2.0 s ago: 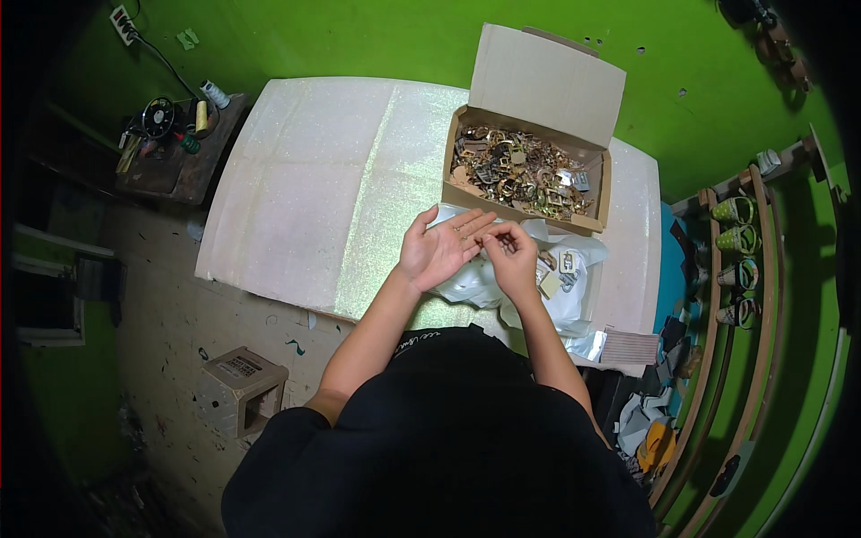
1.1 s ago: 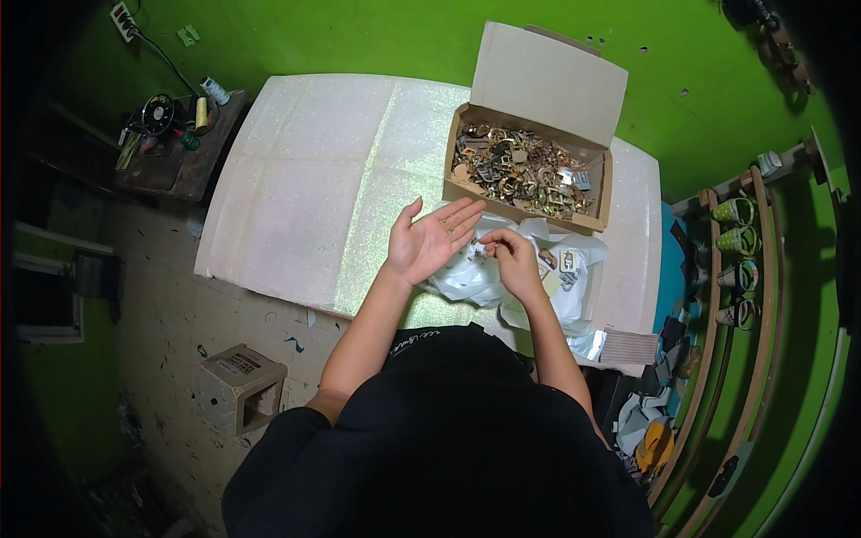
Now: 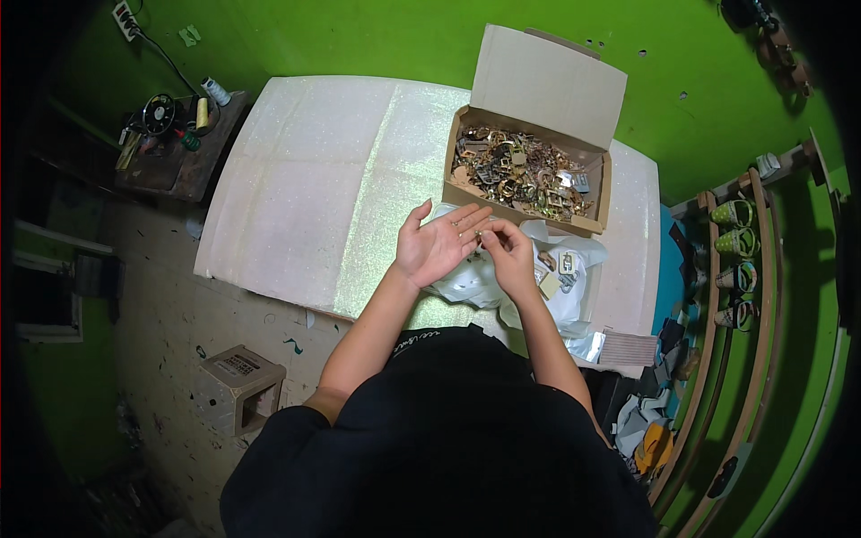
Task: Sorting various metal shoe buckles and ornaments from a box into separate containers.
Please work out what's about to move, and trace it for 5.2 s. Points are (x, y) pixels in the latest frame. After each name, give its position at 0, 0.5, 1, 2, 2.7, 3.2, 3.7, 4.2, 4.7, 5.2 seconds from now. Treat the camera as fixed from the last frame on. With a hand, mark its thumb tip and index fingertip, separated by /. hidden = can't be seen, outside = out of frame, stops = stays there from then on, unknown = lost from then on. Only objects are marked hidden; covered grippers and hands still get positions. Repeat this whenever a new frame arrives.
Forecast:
tiny gold ornament: (457, 234) (457, 235) (457, 236) (463, 232) (465, 230) (472, 233) (480, 261) hidden hidden hidden
left hand: (428, 200)/(481, 206) (428, 201)/(477, 205) (430, 203)/(477, 206) (438, 204)/(485, 210) (438, 207)/(490, 212) (438, 204)/(492, 208) (450, 172)/(474, 169) (505, 164)/(508, 159) (493, 171)/(498, 156) (507, 191)/(507, 174)
right hand: (482, 234)/(481, 231) (491, 237)/(487, 237) (470, 245)/(476, 245) (475, 242)/(480, 237) (473, 234)/(476, 227) (478, 234)/(483, 233) (485, 271)/(485, 265) (540, 213)/(539, 211) (525, 166)/(529, 158) (524, 165)/(531, 161)

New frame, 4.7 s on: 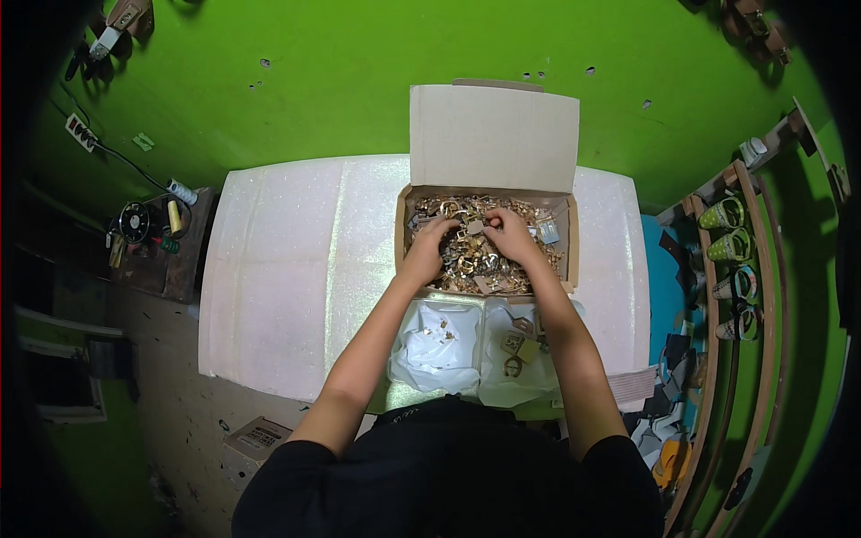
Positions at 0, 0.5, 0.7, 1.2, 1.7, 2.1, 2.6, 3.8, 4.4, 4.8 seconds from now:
bunch of gold buckles: hidden hidden hidden (463, 242) (452, 235) (449, 233) (441, 239) (456, 241) stops
left hand: (452, 244)/(456, 227) (472, 261)/(470, 242) (473, 254)/(469, 238) (468, 252)/(460, 247) (462, 238)/(457, 229) (435, 220)/(455, 221) (433, 225)/(447, 223) (447, 226)/(460, 226) (443, 228)/(456, 227) (440, 226)/(459, 220)
right hand: (487, 228)/(491, 218) (486, 226)/(494, 220) (513, 222)/(509, 215) (502, 217)/(505, 204) (492, 216)/(498, 207) (474, 209)/(489, 205) (490, 209)/(489, 213) (498, 234)/(522, 211) (496, 243)/(515, 215) (505, 233)/(514, 222)

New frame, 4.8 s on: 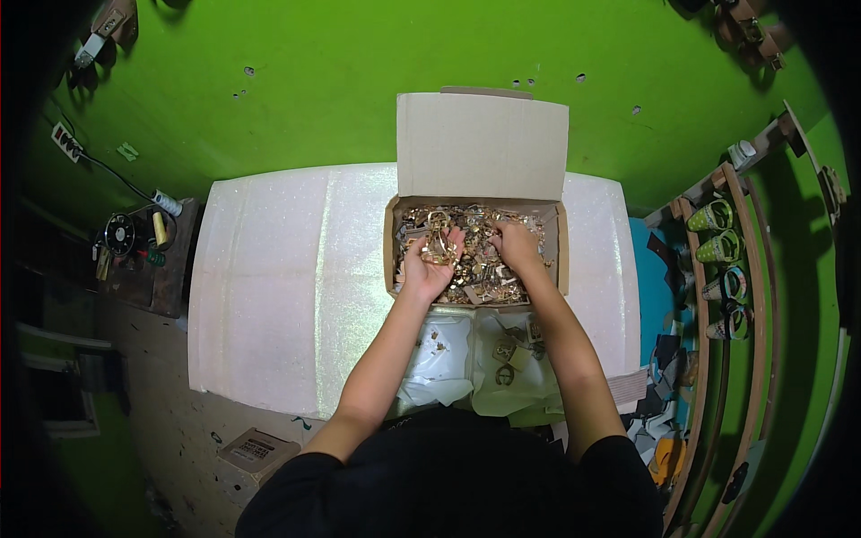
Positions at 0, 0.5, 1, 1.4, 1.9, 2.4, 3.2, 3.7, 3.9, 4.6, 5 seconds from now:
bunch of gold buckles: (437, 250) (447, 249) (445, 255) (443, 259) (439, 261) (433, 266) (439, 267) (427, 277) (422, 288) (432, 320) (437, 323)
dark metal frame buckle: hidden hidden hidden hidden hidden hidden (475, 229) (525, 254) (519, 287) (529, 343) (512, 335)
left hand: (426, 237)/(445, 230) (433, 234)/(457, 229) (433, 236)/(455, 233) (428, 240)/(449, 235) (427, 246)/(448, 236) (424, 249)/(444, 237) (427, 258)/(449, 242) (414, 265)/(437, 248) (411, 274)/(434, 257) (419, 304)/(445, 291) (425, 310)/(448, 296)
right hand: (492, 241)/(501, 230) (469, 243)/(470, 235) (458, 253)/(447, 235) (478, 254)/(463, 230) (473, 268)/(473, 246) (465, 264)/(461, 256) (485, 222)/(480, 218) (540, 233)/(537, 233) (531, 275)/(528, 271) (546, 324)/(538, 327) (525, 323)/(519, 321)

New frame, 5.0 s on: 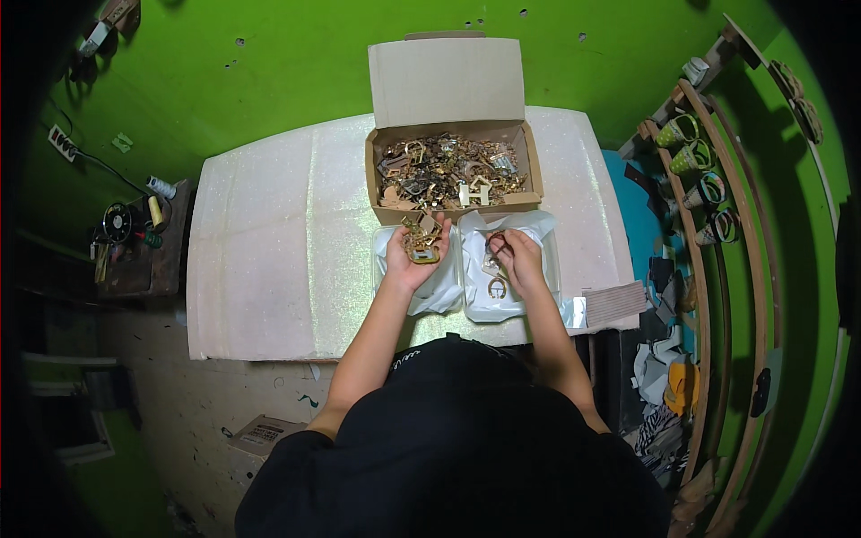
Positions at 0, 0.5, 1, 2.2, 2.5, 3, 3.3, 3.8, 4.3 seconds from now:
bunch of gold buckles: (422, 238) (424, 241) (423, 240) (423, 240) (427, 240) (440, 247) (443, 248) (444, 248) (439, 254)
dark metal frame buckle: (498, 246) (477, 247) (482, 244) (474, 238) stops
brown rounded buckle: hidden hidden hidden hidden (433, 221) (448, 226) (450, 228) (454, 223) (468, 219)
rectangular gold plate buckle: (424, 256) (425, 258) (425, 258) (425, 257) (428, 256) (440, 262) (441, 264) (442, 265) (437, 271)
left hand: (410, 227)/(431, 211) (410, 227)/(432, 213) (412, 228)/(432, 212) (412, 226)/(433, 210) (416, 222)/(436, 205) (427, 227)/(450, 218) (429, 226)/(452, 217) (430, 224)/(451, 218) (433, 230)/(444, 225)
right hand: (508, 231)/(502, 231) (486, 241)/(483, 240) (481, 243)/(483, 243) (496, 261)/(491, 244) (500, 246)/(501, 233) (458, 244)/(460, 235) (465, 231)/(467, 225) (468, 224)/(471, 224) (479, 215)/(479, 215)

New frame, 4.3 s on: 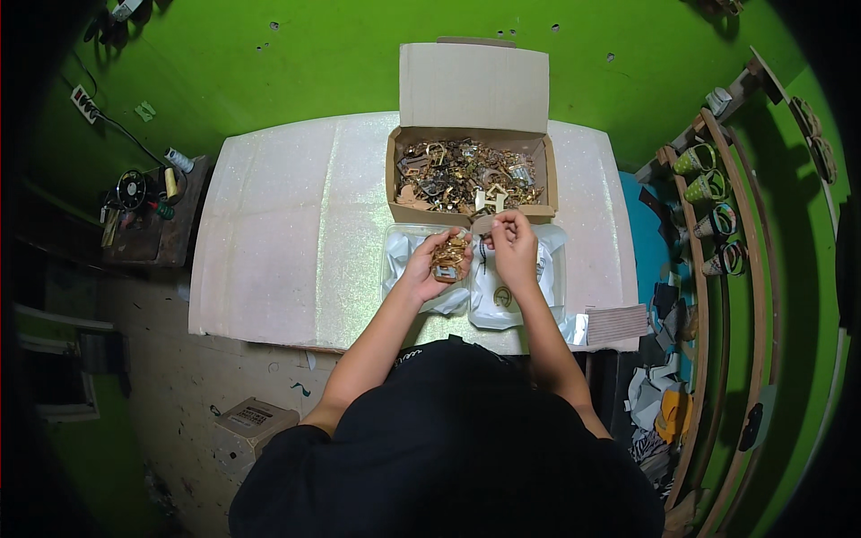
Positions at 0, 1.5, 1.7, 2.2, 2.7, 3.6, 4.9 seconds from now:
bunch of gold buckles: (449, 257) (399, 243) (396, 241) (397, 240) (414, 246) (464, 266) (457, 263)
brown rounded buckle: (482, 225) (434, 246) (435, 243) (438, 236) (469, 259) (547, 258) hidden
rectangular gold plate buckle: (445, 273) (401, 258) (398, 255) (397, 256) (413, 263) (461, 282) (452, 278)
left hand: (446, 233)/(457, 229) (391, 222)/(401, 210) (389, 220)/(398, 209) (387, 217)/(399, 208) (405, 221)/(417, 214) (458, 242)/(472, 237) (454, 235)/(470, 233)
right hand: (492, 222)/(493, 222) (442, 244)/(441, 244) (442, 245)/(441, 246) (448, 228)/(448, 229) (476, 252)/(472, 259) (544, 267)/(551, 249) (479, 255)/(481, 247)

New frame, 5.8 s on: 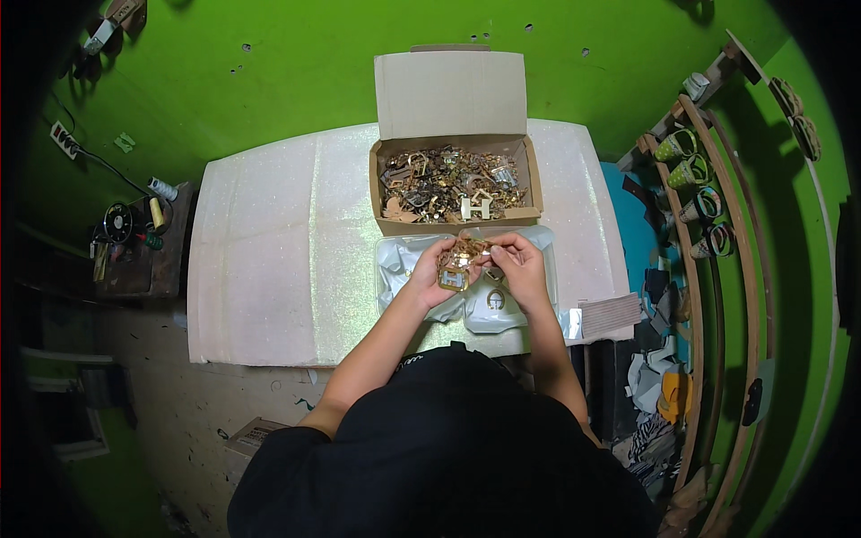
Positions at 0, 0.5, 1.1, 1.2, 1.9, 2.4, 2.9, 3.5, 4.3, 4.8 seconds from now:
bunch of gold buckles: (460, 262) (460, 266) (426, 257) (425, 257) (424, 261) (424, 264) (426, 266) (428, 268) (445, 260) (441, 262)
gold open-frame buckle: (483, 253) (486, 259) (511, 265) (500, 270) (488, 289) (488, 289) (485, 289) (481, 289) hidden hidden
beige square buckle: (494, 273) (494, 273) (494, 273) (494, 273) (495, 271) (476, 265) (476, 265) (476, 265) hidden hidden
rectangular gold plate buckle: (453, 280) (453, 281) (423, 275) (423, 275) (423, 279) (423, 282) (425, 282) (426, 285) (443, 283) (464, 267)
left hand: (451, 240)/(469, 236) (455, 240)/(472, 239) (418, 235)/(430, 231) (417, 234)/(430, 230) unknown
right hand: (493, 248)/(489, 243) (494, 255)/(490, 248) (520, 266)/(522, 269) (509, 274)/(512, 274) (501, 273)/(507, 263) (501, 254)/(502, 250) (492, 281)/(494, 280) (488, 283)/(484, 282) (457, 292)/(457, 279) (478, 270)/(475, 262)

